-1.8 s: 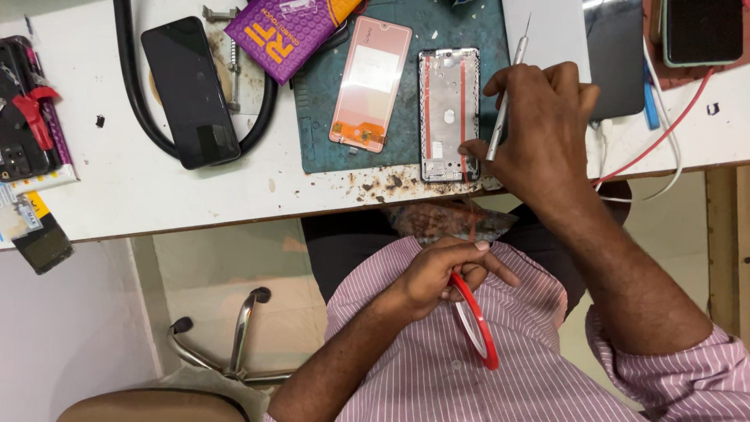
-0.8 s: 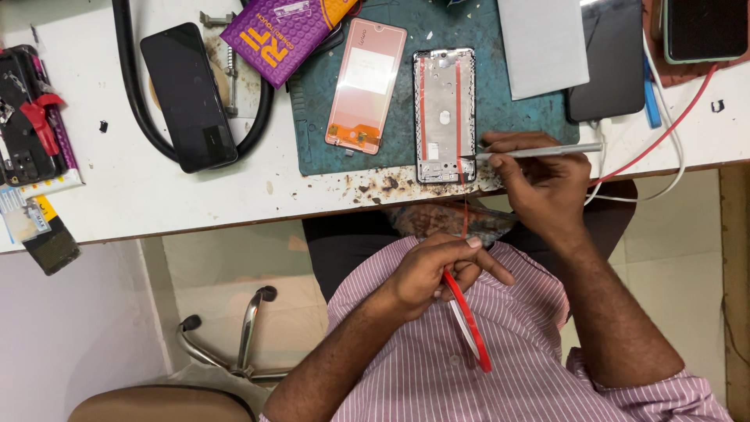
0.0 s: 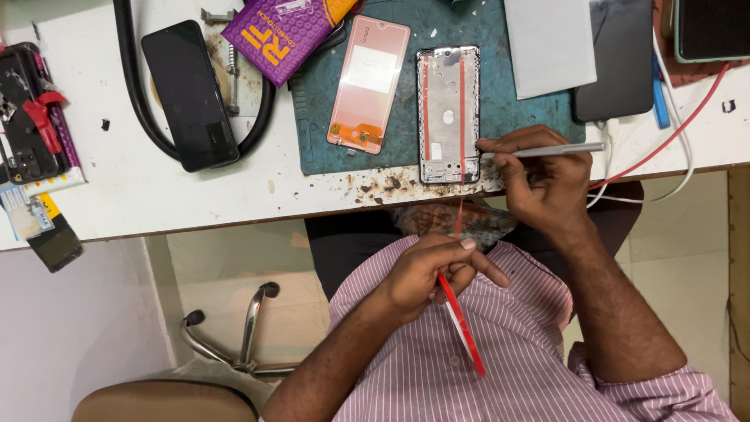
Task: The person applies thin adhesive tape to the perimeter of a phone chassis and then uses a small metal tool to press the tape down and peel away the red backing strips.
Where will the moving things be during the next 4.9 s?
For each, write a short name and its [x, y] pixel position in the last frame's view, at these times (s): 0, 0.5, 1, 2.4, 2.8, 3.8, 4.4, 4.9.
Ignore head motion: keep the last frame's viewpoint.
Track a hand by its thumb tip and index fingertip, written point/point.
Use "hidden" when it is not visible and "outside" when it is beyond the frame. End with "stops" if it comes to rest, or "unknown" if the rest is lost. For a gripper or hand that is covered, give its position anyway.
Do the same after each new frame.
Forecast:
red adhesive tape roll: [462, 324] [462, 322] [461, 324] [391, 314] [467, 300] [464, 283] [492, 258] [501, 239]
silver craft knife: [536, 151] [534, 148] [532, 151] [588, 119] [532, 152] [498, 84] [444, 49] [426, 38]
left hand: [468, 240]/[497, 278] [470, 239]/[499, 279] [468, 241]/[499, 281] [401, 236]/[384, 285] [475, 234]/[492, 256] [462, 203]/[488, 236] [454, 195]/[480, 189] [444, 179]/[482, 173]
right hand: [498, 152]/[499, 150] [495, 150]/[495, 149] [492, 153]/[493, 153] [550, 125]/[535, 130] [489, 177]/[481, 160] [462, 124]/[463, 107] [419, 95]/[430, 79] [412, 98]/[432, 58]

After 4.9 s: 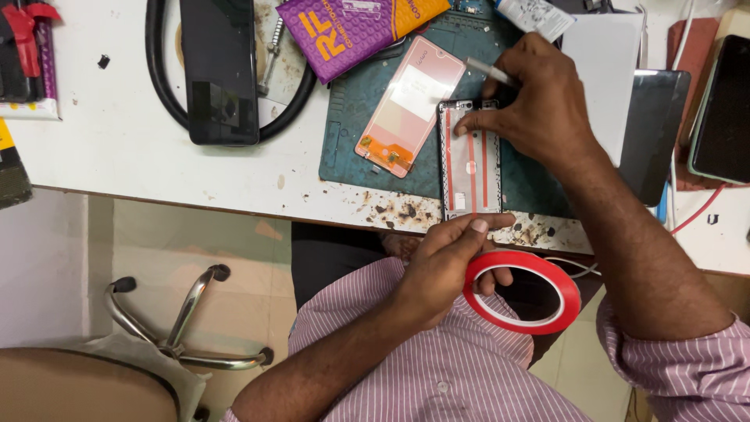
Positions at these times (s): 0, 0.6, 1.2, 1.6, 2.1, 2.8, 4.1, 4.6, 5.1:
red adhesive tape roll: [521, 292] [464, 310] [433, 274] [425, 278] [438, 279] [469, 302] [387, 242] [360, 235] [454, 305]
silver craft knife: [495, 74] [590, 78] [634, 135] [545, 148] [520, 87] [478, 90] [505, 107] [495, 127] [489, 131]
left hand: [478, 219]/[513, 221] [459, 272]/[476, 248] [422, 286]/[439, 259] [407, 289]/[425, 265] [436, 298]/[440, 255] [474, 286]/[484, 250] [407, 258]/[399, 229] [400, 253]/[396, 223] [484, 309]/[476, 283]
right hand: [460, 128]/[494, 95] [547, 136]/[549, 137] [627, 224]/[589, 203] [525, 184]/[518, 161] [497, 137]/[497, 120] [476, 116]/[484, 90] [473, 160]/[504, 122] [470, 180]/[504, 141] [470, 185]/[498, 142]

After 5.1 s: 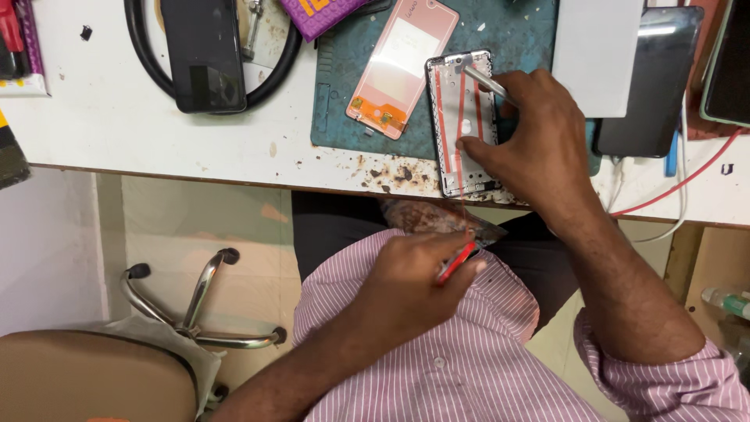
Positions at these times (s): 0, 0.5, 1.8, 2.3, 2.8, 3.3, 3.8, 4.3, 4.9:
red adhesive tape roll: [455, 263] hidden [443, 260] [442, 254] [433, 260] [446, 241] [469, 244] [480, 237] [471, 233]
silver craft knife: [489, 83] [600, 104] [540, 156] [541, 155] [548, 151] [624, 144] [569, 130] [539, 92] [507, 118]
left hand: [486, 265]/[478, 239] [480, 250]/[473, 254] [472, 244]/[458, 260] [457, 241]/[441, 260] [427, 253]/[403, 274] [452, 224]/[451, 227] [457, 223]/[467, 232] [479, 221]/[481, 233] [470, 219]/[465, 230]
right hand: [470, 143]/[499, 94] [544, 117]/[544, 119] [502, 156]/[510, 150] [504, 154]/[513, 150] [512, 150]/[521, 147] [587, 136]/[602, 123] [515, 130]/[546, 130] [501, 113]/[519, 108] [477, 143]/[477, 122]

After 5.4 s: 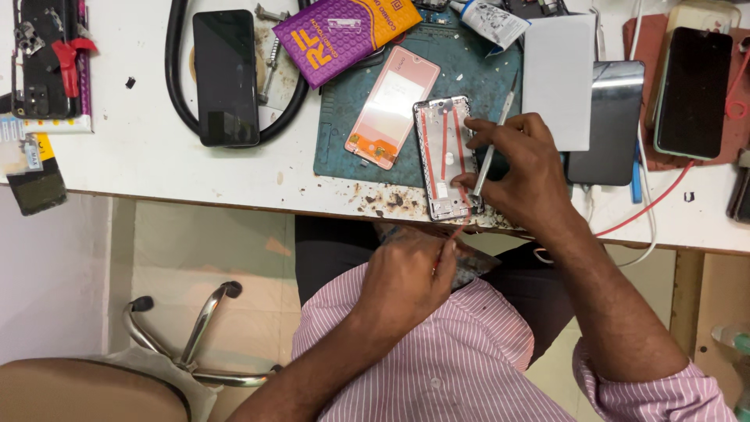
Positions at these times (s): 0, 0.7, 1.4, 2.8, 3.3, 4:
red adhesive tape roll: [429, 231] [381, 174] [382, 152] [360, 178] [365, 171] [380, 190]
silver craft knife: [495, 138] [536, 102] [584, 69] [561, 99] [531, 119] [500, 155]
left hand: [451, 249]/[443, 255] [424, 163]/[413, 149] [371, 167]/[398, 131] [375, 171]/[378, 158] [368, 178]/[372, 167] [343, 186]/[335, 192]
right hand: [460, 185]/[470, 137] [499, 111]/[507, 104] [557, 79]/[573, 63] [502, 126]/[541, 111] [485, 146]/[511, 122] [464, 176]/[481, 151]

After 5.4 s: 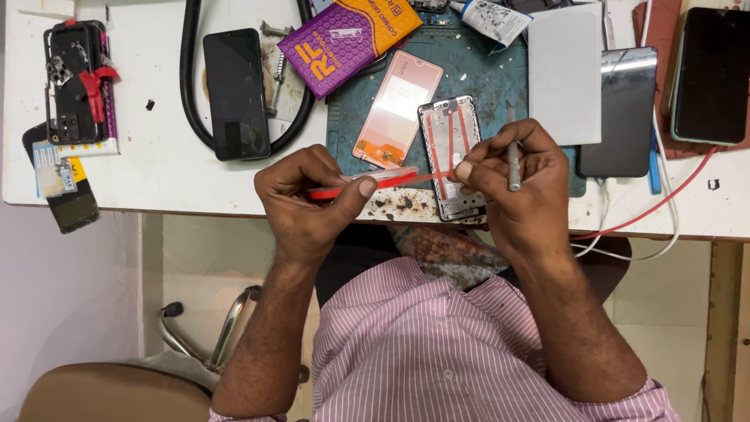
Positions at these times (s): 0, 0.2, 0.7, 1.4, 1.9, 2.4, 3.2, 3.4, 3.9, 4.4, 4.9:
red adhesive tape roll: [363, 184] [361, 188] [363, 188] [367, 199] [368, 196] [373, 193] [445, 102] [465, 95] [611, 56] hidden hidden
silver craft knife: [513, 150] [515, 150] [499, 166] [478, 171] [489, 174] [487, 165] [546, 115] [559, 108] [696, 106] [559, 190] [524, 187]
left hand: [364, 180]/[339, 193] [363, 186]/[335, 200] [353, 182]/[327, 197] [343, 201]/[316, 211] [344, 195]/[315, 208] [350, 197]/[324, 211] [381, 78]/[385, 104] [394, 69]/[419, 79] [447, 92]/[445, 60] [400, 169]/[407, 161] [425, 182]/[421, 163]
right hand: [470, 166]/[493, 143] [471, 165]/[494, 144] [457, 176]/[479, 157] [442, 188]/[460, 169] [443, 187]/[467, 168] [437, 181]/[464, 163] [506, 131]/[518, 112] [512, 116]/[533, 97] [653, 98]/[675, 94] [547, 177]/[547, 178] [497, 178]/[500, 176]

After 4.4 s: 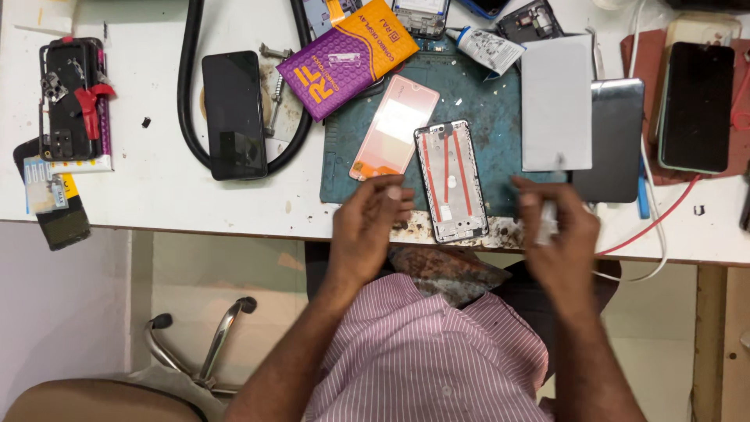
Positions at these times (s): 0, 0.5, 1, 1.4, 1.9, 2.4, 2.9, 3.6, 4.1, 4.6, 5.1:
phone chassis with red tape strips: [451, 182] [450, 182] [459, 180] [466, 132] [486, 59] [475, 29] [464, 32] [454, 37] [441, 23] [449, 21] [448, 23]
silver craft knife: [550, 209] [516, 206] [537, 206] [553, 177] [605, 93] [519, 65] [606, 5] [573, 15] [533, 30] [523, 33] [520, 36]
left hand: [393, 187]/[399, 177] [418, 201]/[414, 179] [397, 193]/[414, 171] [393, 120]/[439, 114] [431, 29]/[516, 30] [433, 19]/[503, 24] [430, 21]/[505, 27] [429, 42]/[495, 50] [408, 30]/[463, 24] [413, 34]/[471, 35] [411, 36]/[470, 32]
right hand: [538, 196]/[538, 196] [489, 197]/[492, 193] [528, 195]/[516, 197] [561, 171]/[531, 168] [558, 111]/[564, 100] [505, 82]/[494, 64] [614, 9]/[603, 11] [574, 32]/[572, 26] [534, 46]/[543, 27] [518, 46]/[520, 33] [513, 48]/[514, 35]

